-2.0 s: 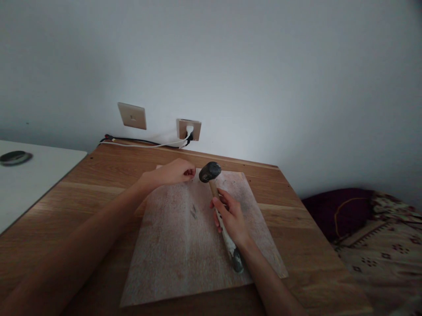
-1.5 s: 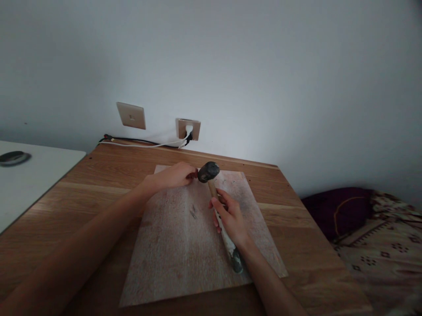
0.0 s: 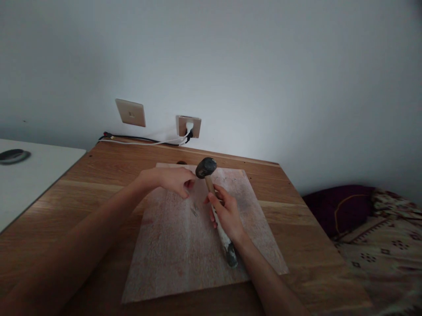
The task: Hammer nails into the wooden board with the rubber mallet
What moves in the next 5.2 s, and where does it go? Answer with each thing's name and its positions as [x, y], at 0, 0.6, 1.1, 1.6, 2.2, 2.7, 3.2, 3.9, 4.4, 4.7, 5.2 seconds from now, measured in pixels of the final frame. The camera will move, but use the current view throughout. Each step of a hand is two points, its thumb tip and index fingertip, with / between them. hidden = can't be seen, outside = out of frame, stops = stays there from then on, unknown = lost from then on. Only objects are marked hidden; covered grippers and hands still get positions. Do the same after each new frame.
rubber mallet with white handle: [214, 204] [222, 201] [217, 201] [205, 201] [211, 199] [211, 201] [211, 202] [209, 202] [196, 200] [194, 201] [234, 232]
left hand: [184, 195]/[188, 190] [189, 177]/[193, 177] [186, 176]/[189, 177] [185, 177]/[189, 168] [188, 201]/[193, 201] [177, 199]/[178, 202] [175, 175]/[177, 177] [177, 177]/[181, 180] [178, 178]/[183, 170] [177, 178]/[183, 170] [182, 174]/[187, 157]
right hand: [207, 192]/[206, 186] [217, 188]/[215, 187] [213, 190]/[210, 187] [198, 191]/[197, 186] [205, 188]/[204, 185] [207, 188]/[206, 188] [206, 189]/[204, 187] [204, 190]/[203, 187] [190, 191]/[189, 187] [187, 194]/[186, 187] [225, 218]/[223, 220]

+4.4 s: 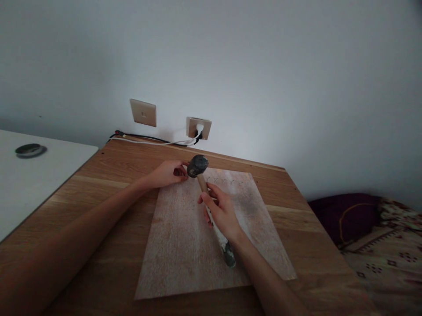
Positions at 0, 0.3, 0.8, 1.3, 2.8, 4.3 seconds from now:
rubber mallet with white handle: [208, 201] [206, 202] [244, 234] [229, 226] [235, 212] [235, 212]
thin square wooden board: [210, 225] [210, 225] [210, 225] [210, 225] [281, 216] [203, 209]
left hand: [187, 179]/[191, 171] [186, 178]/[191, 170] [192, 174]/[196, 158] [193, 223]/[198, 208] [256, 260]/[253, 235] [177, 208]/[180, 200]
right hand: [201, 192]/[198, 188] [197, 194]/[195, 187] [235, 220]/[231, 222] [231, 220]/[229, 215] unknown

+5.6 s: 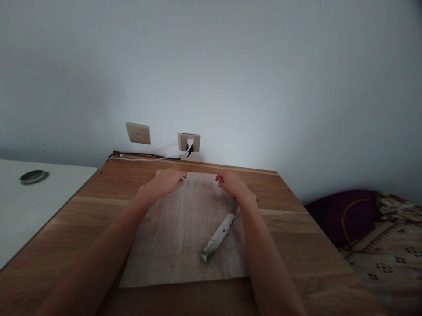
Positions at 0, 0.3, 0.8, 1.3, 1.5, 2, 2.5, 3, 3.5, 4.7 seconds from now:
thin square wooden board: [196, 221] [196, 221] [196, 221] [196, 221] [196, 221] [196, 221] [196, 221] [196, 221] [196, 221] [158, 212]
bunch of small nails: hidden hidden [178, 172] [180, 174] [181, 175] [183, 177] [194, 183] [195, 192] [197, 200] [197, 200]
left hand: [181, 180]/[183, 183] [183, 180]/[183, 184] [183, 166]/[181, 169] [190, 183]/[191, 185] [191, 179]/[188, 182] [188, 169]/[185, 172] [201, 173]/[199, 180] [194, 200]/[197, 204] [193, 190]/[197, 188] [122, 257]/[132, 241]
right hand: [220, 181]/[216, 180] [212, 184]/[213, 178] [214, 182]/[208, 182] [205, 183]/[201, 183] [203, 177]/[197, 177] [197, 178]/[191, 179] [199, 169]/[194, 166] [202, 166]/[197, 164] [225, 164]/[219, 161] [216, 256]/[215, 237]

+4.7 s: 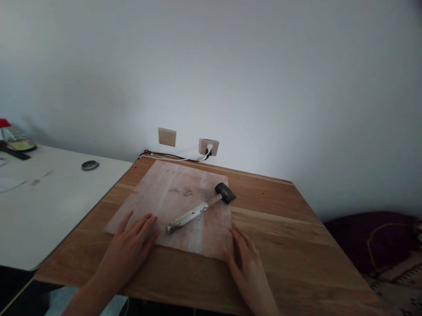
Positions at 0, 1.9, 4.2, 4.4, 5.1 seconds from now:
thin square wooden board: [180, 203] [166, 199] [207, 206] [210, 207] [216, 211]
left hand: [153, 233]/[159, 223] [113, 239]/[126, 222] [153, 235]/[160, 231] [158, 237]/[163, 234] unknown
right hand: [229, 247]/[228, 231] [206, 238]/[206, 225] [253, 240]/[251, 234] [257, 240]/[255, 235] [265, 246]/[264, 240]

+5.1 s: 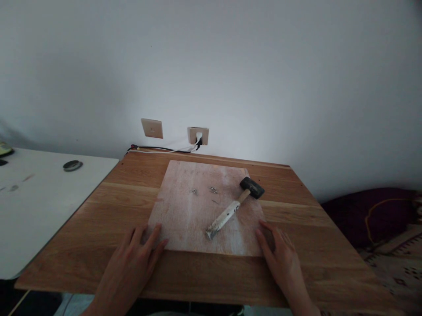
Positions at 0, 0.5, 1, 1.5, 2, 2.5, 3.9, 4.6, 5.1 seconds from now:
rubber mallet with white handle: [236, 205] [236, 205] [237, 204] [228, 171] [193, 166] [201, 147] [205, 168] [200, 172] [203, 172]
right hand: [259, 234]/[259, 227] [260, 234]/[260, 226] [260, 234]/[258, 225] [261, 234]/[259, 225] [260, 233]/[258, 225] [263, 231]/[262, 219] [241, 177]/[237, 176] [238, 178]/[232, 177] [235, 178]/[234, 179]

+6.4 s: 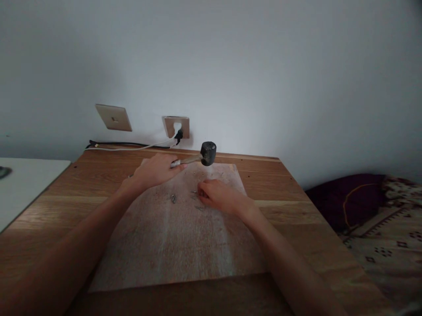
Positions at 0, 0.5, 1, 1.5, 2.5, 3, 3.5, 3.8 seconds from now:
rubber mallet with white handle: [180, 162] [181, 169] [179, 168] [184, 167] [173, 164] [170, 166] [163, 161] [173, 166]
left hand: [187, 166]/[177, 169] [187, 172]/[178, 175] [185, 171]/[177, 173] [189, 172]/[179, 176] [179, 170]/[169, 172] [175, 170]/[167, 173] [169, 166]/[155, 171] [177, 171]/[164, 175]
right hand: [202, 197]/[202, 200] [218, 172]/[212, 173] [214, 174]/[210, 173] [211, 174]/[215, 174] [206, 196]/[205, 198] [207, 173]/[202, 174] [204, 174]/[205, 175] [204, 177]/[207, 170]

